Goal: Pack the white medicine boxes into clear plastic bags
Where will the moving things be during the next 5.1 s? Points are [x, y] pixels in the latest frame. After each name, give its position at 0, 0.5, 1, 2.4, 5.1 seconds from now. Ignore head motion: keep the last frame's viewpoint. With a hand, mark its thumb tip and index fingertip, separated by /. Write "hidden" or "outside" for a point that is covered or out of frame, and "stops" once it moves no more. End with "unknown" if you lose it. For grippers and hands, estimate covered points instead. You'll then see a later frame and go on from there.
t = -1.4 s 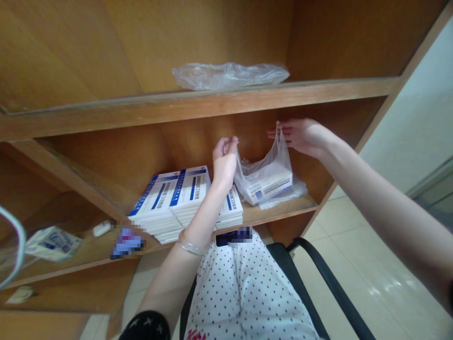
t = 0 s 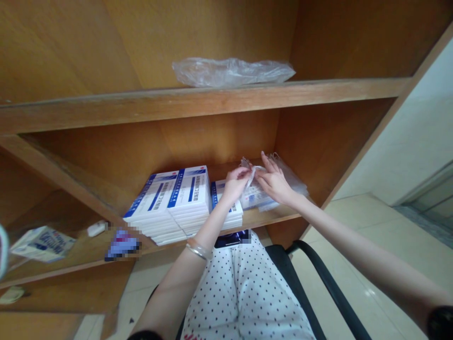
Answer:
left hand: [254, 172]/[255, 172] [241, 172]/[242, 175] [241, 176]/[240, 180] [239, 178]/[231, 174] unknown
right hand: [258, 177]/[252, 176] [274, 182]/[269, 185] [279, 193]/[275, 193] [274, 191]/[255, 173] unknown

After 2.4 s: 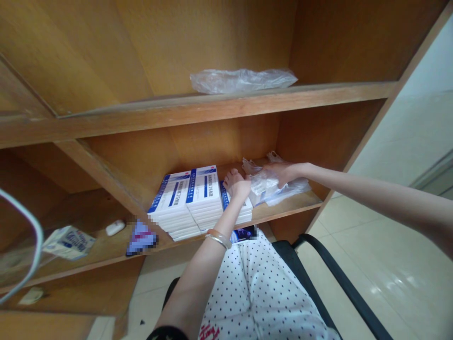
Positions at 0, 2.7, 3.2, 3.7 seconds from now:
clear plastic bag of medicine boxes: [262, 186] hidden [186, 165] [186, 165]

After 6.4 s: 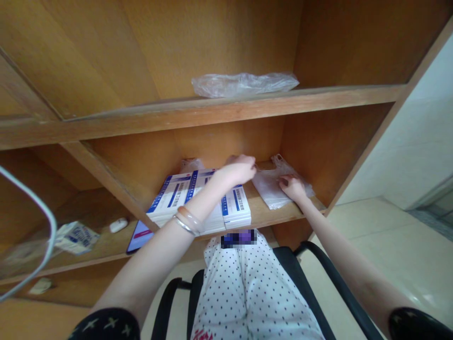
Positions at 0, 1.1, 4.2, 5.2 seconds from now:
clear plastic bag: [276, 186] [276, 191] [305, 194] [280, 192]
right hand: [281, 181]/[280, 178] [278, 184]/[276, 183] [312, 172]/[300, 168] [304, 198]/[290, 188]

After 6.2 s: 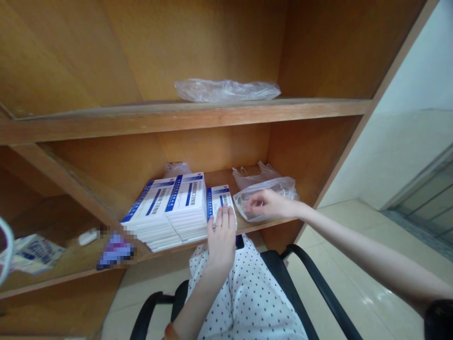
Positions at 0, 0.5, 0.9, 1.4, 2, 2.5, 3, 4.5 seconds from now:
small stack of white and blue medicine boxes: [221, 205] [223, 215] [228, 219] [282, 171] [261, 188] [258, 193] [264, 196] [263, 195]
left hand: [230, 229]/[232, 208] [233, 248]/[236, 227] [217, 238]/[222, 229] [251, 215]/[251, 210] [244, 203]/[243, 191] [235, 201]/[236, 188] [233, 178]/[237, 176] [230, 163]/[234, 166]
right hand: [249, 211]/[249, 215] [234, 219]/[235, 234] [239, 218]/[235, 228] [289, 194]/[276, 175] [279, 199]/[267, 176] [275, 200]/[261, 181] unknown

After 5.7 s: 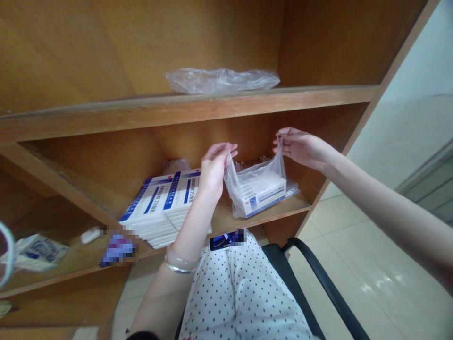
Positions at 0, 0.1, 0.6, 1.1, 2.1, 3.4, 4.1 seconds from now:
clear plastic bag: [258, 187] [254, 188] [249, 197] [249, 197] [245, 201] stops
small stack of white and blue medicine boxes: [260, 192] [256, 194] [248, 203] [248, 203] [248, 203] [246, 201] [243, 199]
left hand: [231, 149]/[233, 146] [233, 156]/[235, 148] [247, 184]/[247, 173] [240, 183]/[234, 178] [234, 181]/[237, 182] [225, 188]/[226, 190] [213, 196]/[213, 190]
right hand: [282, 138]/[273, 136] [274, 145]/[266, 142] [241, 176]/[237, 180] [250, 172]/[245, 176] [241, 186]/[236, 186] [260, 191]/[252, 179] [257, 208]/[252, 188]

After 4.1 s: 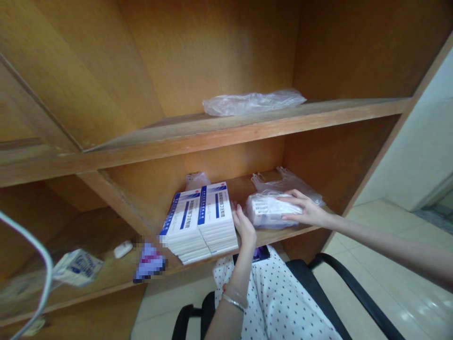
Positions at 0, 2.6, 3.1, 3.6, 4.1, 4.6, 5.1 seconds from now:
clear plastic bag: [273, 210] hidden hidden [190, 172] [194, 172] stops
small stack of white and blue medicine boxes: [273, 210] hidden hidden [190, 174] [194, 175] stops
left hand: [237, 206]/[235, 200] [249, 206]/[248, 200] unknown

